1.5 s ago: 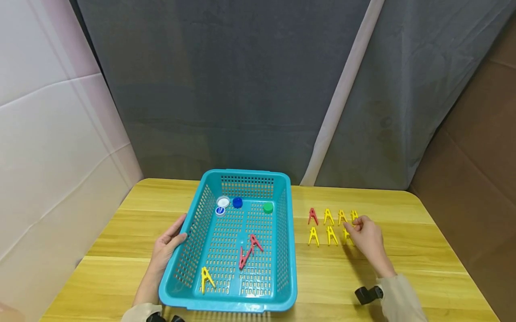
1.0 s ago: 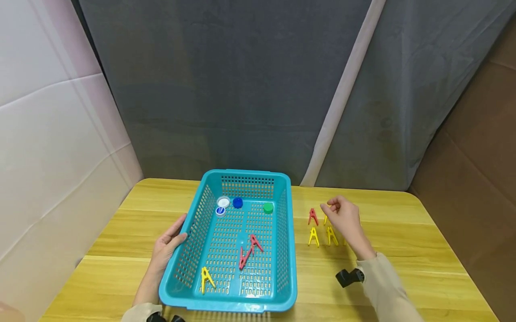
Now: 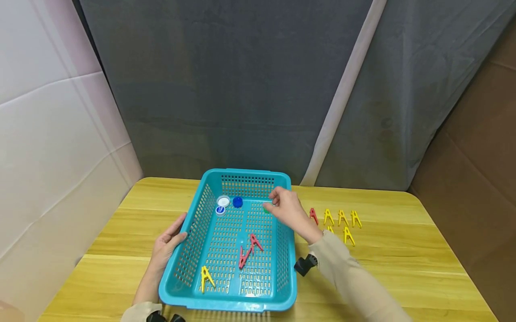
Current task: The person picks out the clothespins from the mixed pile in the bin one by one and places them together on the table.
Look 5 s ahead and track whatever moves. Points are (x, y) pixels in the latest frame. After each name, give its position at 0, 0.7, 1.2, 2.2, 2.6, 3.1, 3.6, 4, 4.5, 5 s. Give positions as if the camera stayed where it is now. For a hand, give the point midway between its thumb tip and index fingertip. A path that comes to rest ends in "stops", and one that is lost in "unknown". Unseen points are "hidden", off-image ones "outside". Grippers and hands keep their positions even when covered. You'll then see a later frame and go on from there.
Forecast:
red clothespin: (256, 241) (256, 241) (256, 241) (256, 241) (257, 242) (244, 232) (232, 223) (234, 225) (230, 220) (229, 208)
right hand: (256, 202) (239, 215) (237, 228) (241, 239) (237, 233) (225, 223) (222, 225) (228, 233) (226, 225) (220, 213)

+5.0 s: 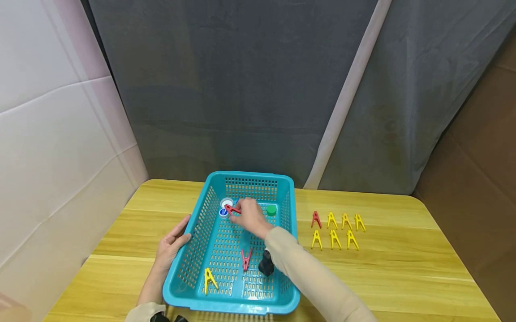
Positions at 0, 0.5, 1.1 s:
red clothespin: (232, 209) (239, 204) (248, 200)
right hand: (224, 215) (229, 208) (239, 206)

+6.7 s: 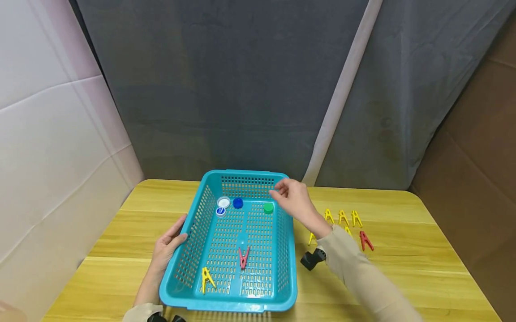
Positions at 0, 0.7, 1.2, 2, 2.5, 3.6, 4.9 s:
yellow clothespin: (207, 278) (207, 278) (207, 278) (207, 278) (206, 279) (211, 257) (249, 211)
right hand: (261, 191) (215, 210) (198, 236) (195, 264) (195, 271) (202, 257) (235, 213)

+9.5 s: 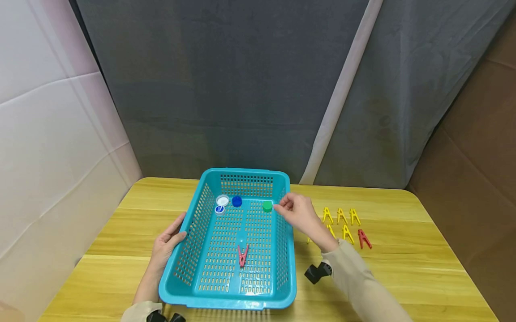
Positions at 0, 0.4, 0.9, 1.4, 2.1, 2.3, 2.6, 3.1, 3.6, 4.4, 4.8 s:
red clothespin: (243, 257) (243, 257) (243, 257) (243, 257) (243, 257) (243, 257) (243, 259) (241, 260) (231, 251) (226, 233) (226, 221)
right hand: (266, 207) (247, 207) (231, 215) (224, 229) (229, 249) (231, 250) (233, 247) (232, 254) (229, 249) (220, 236) (220, 225)

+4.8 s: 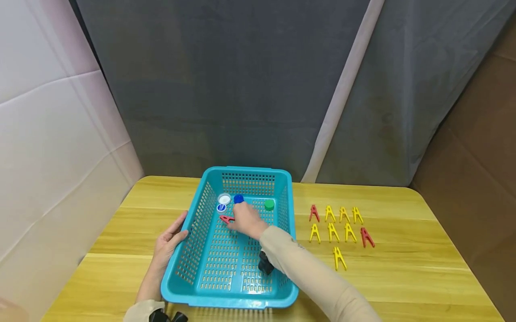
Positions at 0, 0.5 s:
red clothespin: (227, 220) (231, 206)
right hand: (222, 224) (225, 212)

